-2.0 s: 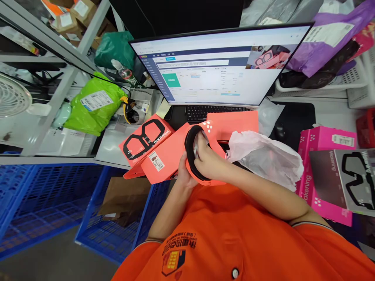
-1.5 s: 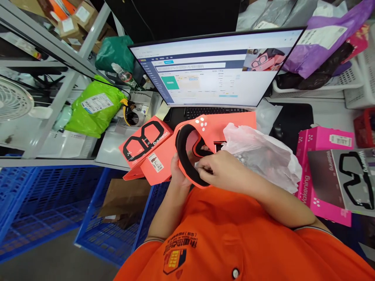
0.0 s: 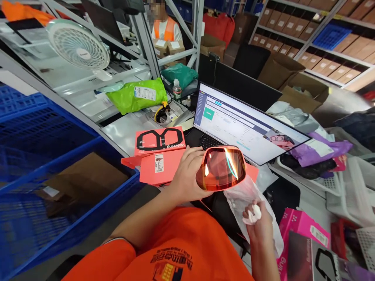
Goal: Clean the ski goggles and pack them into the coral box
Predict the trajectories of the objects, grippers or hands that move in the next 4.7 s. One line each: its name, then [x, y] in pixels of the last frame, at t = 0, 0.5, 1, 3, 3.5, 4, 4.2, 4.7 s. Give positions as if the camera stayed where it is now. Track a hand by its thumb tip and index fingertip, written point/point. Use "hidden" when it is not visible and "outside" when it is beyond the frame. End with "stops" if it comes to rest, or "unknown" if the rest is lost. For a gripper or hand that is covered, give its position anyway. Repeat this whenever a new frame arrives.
coral ski goggles: [221, 169] [218, 175] [223, 176] hidden [213, 175] [211, 192] [211, 194] [216, 201]
crumpled white tissue: [253, 214] [246, 194] [244, 199] hidden hidden hidden hidden hidden
left hand: [215, 185]/[213, 156] [212, 192]/[213, 161] [215, 192]/[216, 161] unknown
right hand: [256, 198]/[253, 203] [241, 188]/[243, 185] [240, 197]/[241, 192] unknown

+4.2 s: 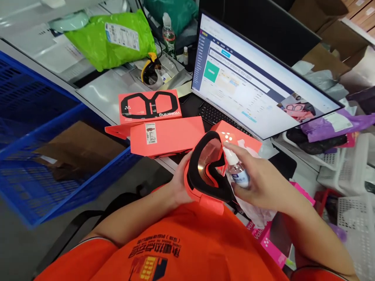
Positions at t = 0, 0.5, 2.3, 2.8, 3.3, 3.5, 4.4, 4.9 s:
coral ski goggles: [208, 169] [214, 176] hidden [207, 163] [203, 176] [209, 181] [208, 183] [215, 184]
crumpled white tissue: hidden hidden hidden [220, 163] [196, 194] [196, 195] [198, 196] hidden
small clear spray bottle: [237, 170] [236, 175] [286, 172] stops
left hand: [197, 151]/[214, 154] [203, 155]/[217, 156] unknown
right hand: [235, 183]/[222, 145] [236, 187]/[222, 158] unknown

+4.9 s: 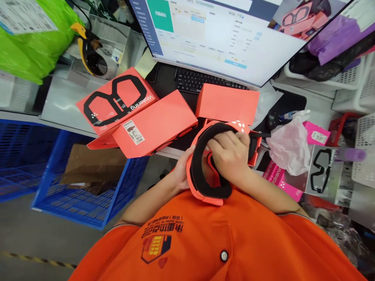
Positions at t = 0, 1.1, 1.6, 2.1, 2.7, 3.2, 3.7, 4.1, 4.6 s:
coral ski goggles: [214, 162] [216, 157] [213, 157] [215, 160] [214, 161] [214, 162] [214, 158] [210, 136] [205, 141]
crumpled white tissue: hidden hidden [206, 145] hidden hidden hidden hidden hidden [233, 134]
left hand: [196, 145]/[203, 150] [201, 145]/[210, 148] [196, 145]/[198, 153] [200, 146]/[212, 151] [201, 151]/[210, 154] [199, 150]/[209, 156] [207, 156]/[213, 149] [210, 167]/[190, 135] [200, 161]/[189, 132]
right hand: [213, 141]/[209, 148] [224, 136]/[219, 140] [201, 155]/[203, 160] [214, 155]/[205, 146] [212, 160]/[205, 162] [215, 157]/[208, 146] [215, 149]/[211, 149] [215, 156]/[215, 144] [238, 152]/[230, 143]

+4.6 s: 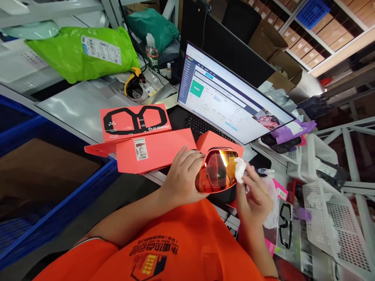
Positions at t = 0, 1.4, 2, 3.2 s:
coral ski goggles: [219, 170] [185, 144] [177, 127] [173, 137]
crumpled white tissue: [239, 169] [214, 128] [155, 130] [190, 118]
left hand: [209, 185]/[210, 161] [183, 161]/[170, 137] [162, 134]/[161, 120] [170, 146]/[167, 129]
right hand: [239, 182]/[239, 174] [221, 142]/[217, 125] [155, 151]/[152, 133] [178, 139]/[180, 121]

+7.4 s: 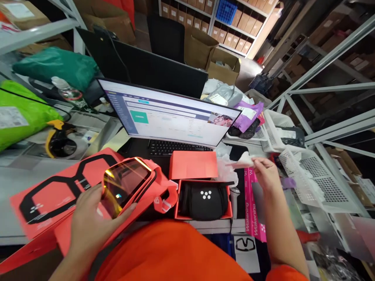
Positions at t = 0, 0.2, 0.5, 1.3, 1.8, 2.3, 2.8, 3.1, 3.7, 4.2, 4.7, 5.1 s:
coral ski goggles: hidden [124, 192] [123, 195] [119, 197] [121, 194] [119, 208] [109, 197] [111, 194] [100, 188] [100, 191] [97, 199] [103, 195]
flat white wipe: [241, 162] [214, 191] [205, 169] [190, 173] [191, 173] [193, 172] [121, 197] [102, 196] [80, 169] [136, 158] [98, 183] [85, 190]
right hand: [251, 161]/[250, 158] [223, 180]/[228, 165] [198, 179]/[195, 170] [184, 183]/[184, 185] [187, 182]/[186, 182] [196, 172]/[202, 172] [98, 256]/[85, 230] [93, 232]/[64, 224] [78, 192]/[53, 178] [137, 159]/[138, 150] [105, 196]/[90, 183] [95, 203]/[67, 199]

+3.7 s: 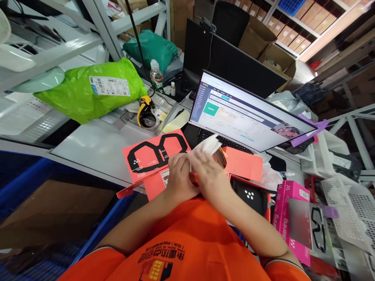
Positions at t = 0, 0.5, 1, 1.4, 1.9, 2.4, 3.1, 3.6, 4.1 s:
coral ski goggles: [210, 164] [207, 166] [211, 172] [210, 170] [209, 170] [210, 177] [206, 186] [205, 157] [190, 149]
flat white wipe: [207, 147] [226, 147] [222, 161] [207, 163] [210, 151] [224, 158] [224, 177] [227, 160] [211, 160]
left hand: [203, 174]/[198, 159] [205, 179]/[197, 161] [207, 182]/[206, 167] [204, 182]/[203, 169] [208, 180]/[204, 163] [206, 192]/[206, 167] [196, 197]/[214, 172] [174, 157]/[179, 146] [161, 132]/[207, 134]
right hand: [203, 163]/[192, 148] [230, 149]/[227, 141] [225, 173]/[219, 160] [212, 175]/[198, 166] [221, 150]/[215, 146] [234, 166]/[234, 167] [220, 180]/[220, 165] [222, 157]/[224, 146] [207, 157]/[214, 154]

